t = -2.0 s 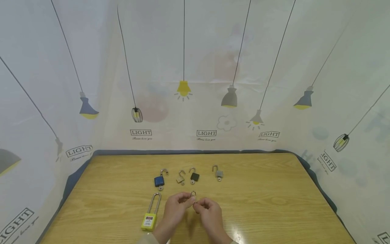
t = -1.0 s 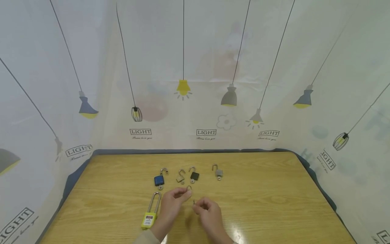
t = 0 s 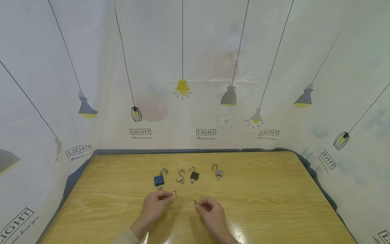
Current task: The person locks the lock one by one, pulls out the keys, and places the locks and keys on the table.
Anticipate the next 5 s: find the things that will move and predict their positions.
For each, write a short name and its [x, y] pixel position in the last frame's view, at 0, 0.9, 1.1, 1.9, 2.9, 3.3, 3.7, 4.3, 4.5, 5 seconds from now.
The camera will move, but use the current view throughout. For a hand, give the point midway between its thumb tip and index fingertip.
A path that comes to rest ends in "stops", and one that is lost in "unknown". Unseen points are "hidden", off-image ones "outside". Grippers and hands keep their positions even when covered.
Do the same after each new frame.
small brass padlock: [173, 197] [168, 213] [168, 214] stops
small key of the brass padlock: [196, 203] [196, 204] [196, 205] [193, 210] [172, 231] [166, 233] [165, 234] hidden hidden hidden
left hand: [176, 192] [170, 210] [170, 212] [168, 212] [158, 197] [156, 198] stops
right hand: [197, 201] [196, 203] [196, 203] [194, 209] [175, 230] [170, 232] stops

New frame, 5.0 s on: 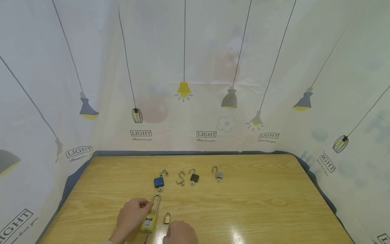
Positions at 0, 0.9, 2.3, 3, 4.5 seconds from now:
blue padlock: [159, 182] [159, 182] [160, 181] [159, 182] [179, 190]
silver key of the blue padlock: [160, 190] [160, 190] [160, 189] [160, 189] [178, 198]
left hand: [155, 200] [157, 193] [162, 180] [162, 181] [181, 185]
right hand: [170, 235] [192, 215] [224, 195] [223, 197] [218, 195]

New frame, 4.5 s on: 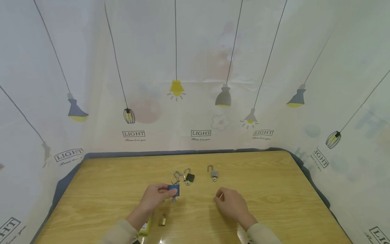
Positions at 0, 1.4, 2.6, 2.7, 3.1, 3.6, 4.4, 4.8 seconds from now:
blue padlock: [174, 190] [189, 209] [191, 211] stops
silver key of the blue padlock: [174, 199] [189, 219] [192, 221] [192, 221] [191, 222] stops
left hand: [176, 186] [192, 202] [195, 207] stops
right hand: [214, 195] [195, 187] [191, 191] [191, 191] [191, 192] [193, 194] stops

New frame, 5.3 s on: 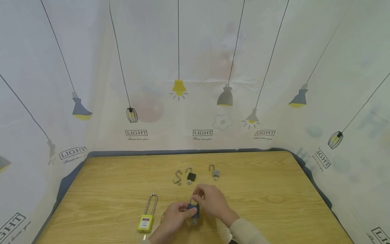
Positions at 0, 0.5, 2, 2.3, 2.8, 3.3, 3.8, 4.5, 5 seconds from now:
blue padlock: [193, 211] [191, 207] [192, 205] [192, 205] [188, 199] [187, 199] [182, 197] [178, 209] [178, 213]
silver key of the blue padlock: [194, 222] [192, 217] [192, 214] [192, 214] [191, 213] [192, 214] [191, 216] stops
left hand: [196, 205] [194, 201] [194, 198] [194, 198] [190, 193] [190, 192] [183, 191] [180, 203] [180, 207]
right hand: [193, 193] [201, 202] [192, 211] [192, 210] [191, 213] [192, 213] [192, 215] stops

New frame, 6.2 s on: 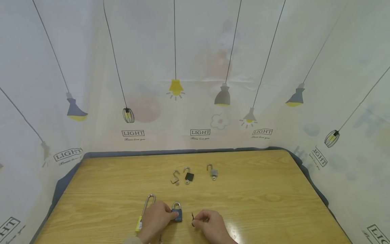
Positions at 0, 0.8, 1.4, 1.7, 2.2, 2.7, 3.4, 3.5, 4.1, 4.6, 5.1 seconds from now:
silver key of the blue padlock: [193, 218] [188, 223] [176, 231] [176, 231] [176, 231] [177, 233] stops
left hand: [176, 210] [172, 205] [159, 198] [157, 198] [156, 198] [156, 198] [157, 198] [158, 197] [167, 192] [172, 184] [176, 180]
right hand: [194, 217] [189, 224] [180, 232] [180, 231] [181, 232] [184, 233] [182, 232] [183, 230] [201, 212] [212, 207] [214, 207]

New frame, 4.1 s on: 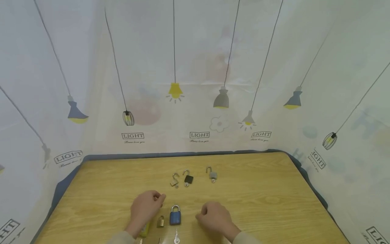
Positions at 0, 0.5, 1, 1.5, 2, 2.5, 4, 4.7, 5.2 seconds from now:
small pale metal padlock with key: [174, 182] [174, 182] [175, 182] [175, 182] [174, 184] [171, 183] [195, 199] [196, 202] [198, 202]
left hand: [166, 194] [171, 187] [175, 182] [174, 183] [173, 183] [171, 183] [196, 192] [198, 195] [198, 197]
right hand: [200, 214] [211, 210] [213, 210] [212, 210] [210, 211] [209, 212] [205, 182] [201, 186] [198, 187]

